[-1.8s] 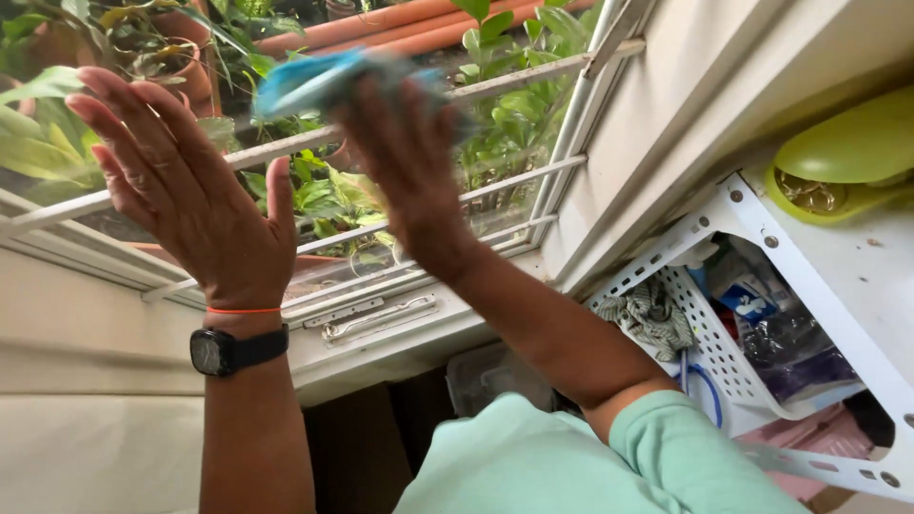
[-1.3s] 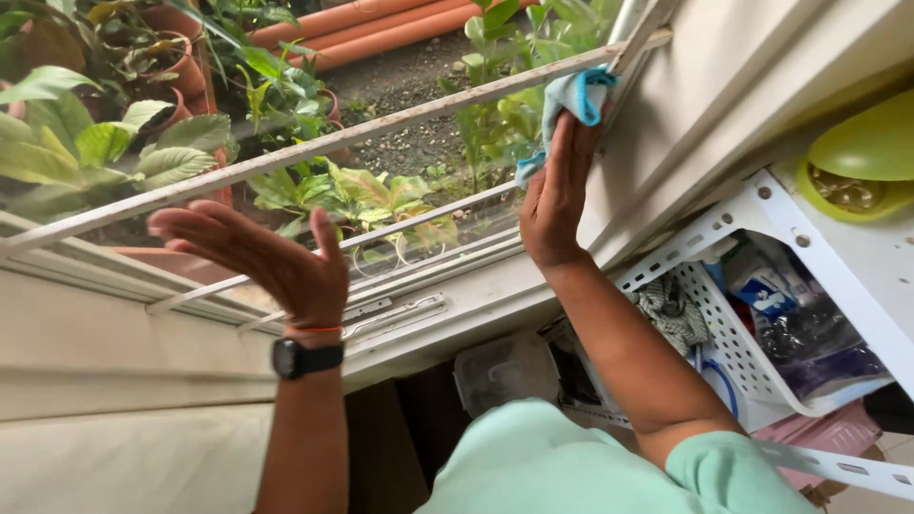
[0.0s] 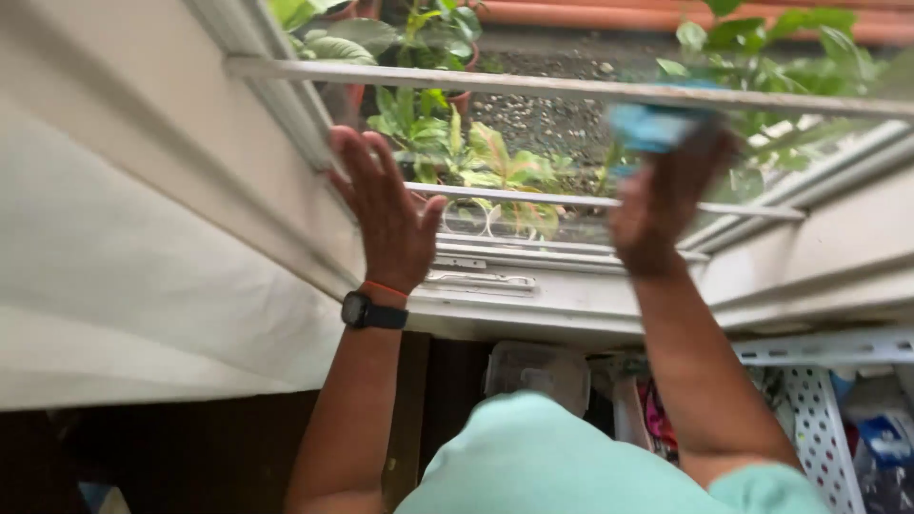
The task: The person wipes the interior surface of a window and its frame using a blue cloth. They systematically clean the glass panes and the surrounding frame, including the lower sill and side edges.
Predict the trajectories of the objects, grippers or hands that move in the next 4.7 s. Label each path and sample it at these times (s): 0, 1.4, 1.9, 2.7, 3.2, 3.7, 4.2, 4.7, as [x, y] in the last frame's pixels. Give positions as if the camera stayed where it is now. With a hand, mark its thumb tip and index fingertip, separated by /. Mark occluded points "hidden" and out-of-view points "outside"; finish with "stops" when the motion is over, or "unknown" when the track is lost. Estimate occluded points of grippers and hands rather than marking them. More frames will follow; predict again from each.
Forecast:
blue cleaning cloth: [660, 126] outside hidden hidden [169, 181] [257, 298] [323, 183] [314, 199]
left hand: [449, 196]/[372, 134] outside unknown
right hand: [623, 169]/[628, 137] [542, 79]/[520, 44] [519, 105]/[502, 56] unknown

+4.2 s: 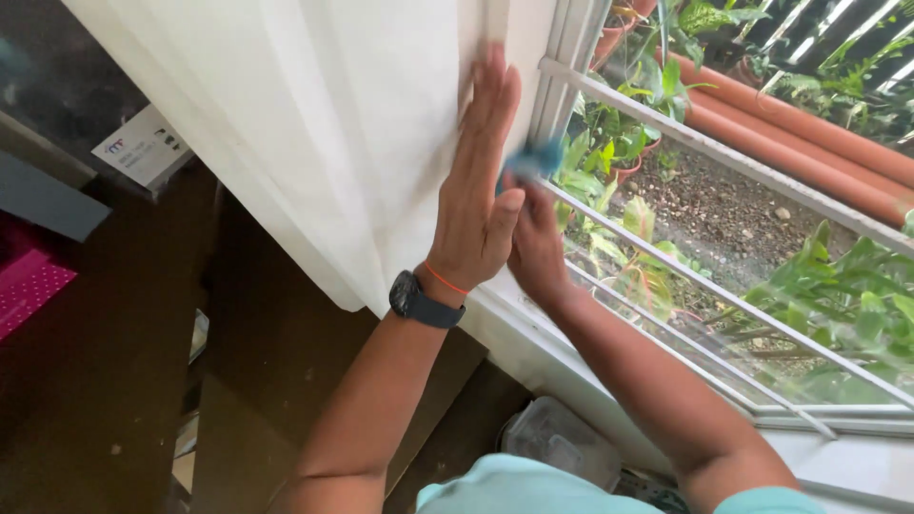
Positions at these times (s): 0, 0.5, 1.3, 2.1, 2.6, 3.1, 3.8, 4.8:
blue cleaning cloth: [533, 163] [535, 167] [492, 178] [591, 337] [672, 381] [722, 411] [677, 379] [641, 335]
left hand: [512, 194]/[511, 74] [501, 251]/[491, 182] [449, 269]/[471, 244] [553, 328]/[561, 304] [591, 374]/[618, 338] [582, 365]/[615, 338] [577, 356]/[616, 332] [571, 355]/[611, 332]
right hand: [509, 216]/[508, 179] [549, 191]/[546, 176] [503, 230]/[499, 215] [578, 350]/[562, 329] [676, 411]/[674, 383] [708, 437]/[718, 414] [671, 393]/[676, 371] [636, 346]/[639, 336]

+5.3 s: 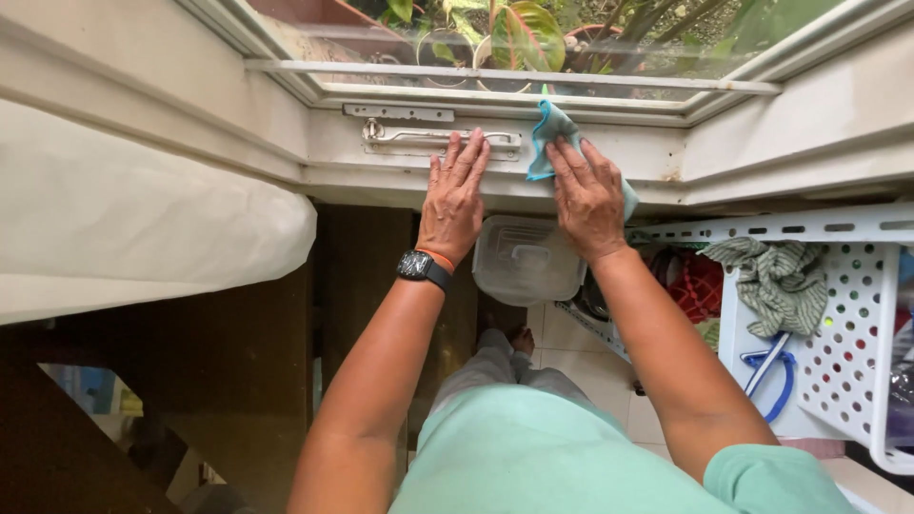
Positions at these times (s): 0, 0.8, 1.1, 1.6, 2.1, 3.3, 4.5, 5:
blue cleaning cloth: [557, 143] [635, 131] [664, 141] [623, 139] [568, 124] [622, 127] [450, 118] [604, 103]
left hand: [472, 194]/[488, 143] [470, 201]/[492, 151] [471, 201]/[490, 150] [471, 200]/[490, 148] [475, 200]/[491, 146] [469, 197]/[486, 145] [473, 198]/[482, 161] [468, 200]/[485, 146]
right hand: [563, 177]/[553, 145] [629, 150]/[622, 141] [629, 171]/[640, 140] [597, 172]/[602, 145] [580, 166]/[571, 130] [629, 158]/[619, 129] [476, 138]/[451, 126] [591, 130]/[624, 93]

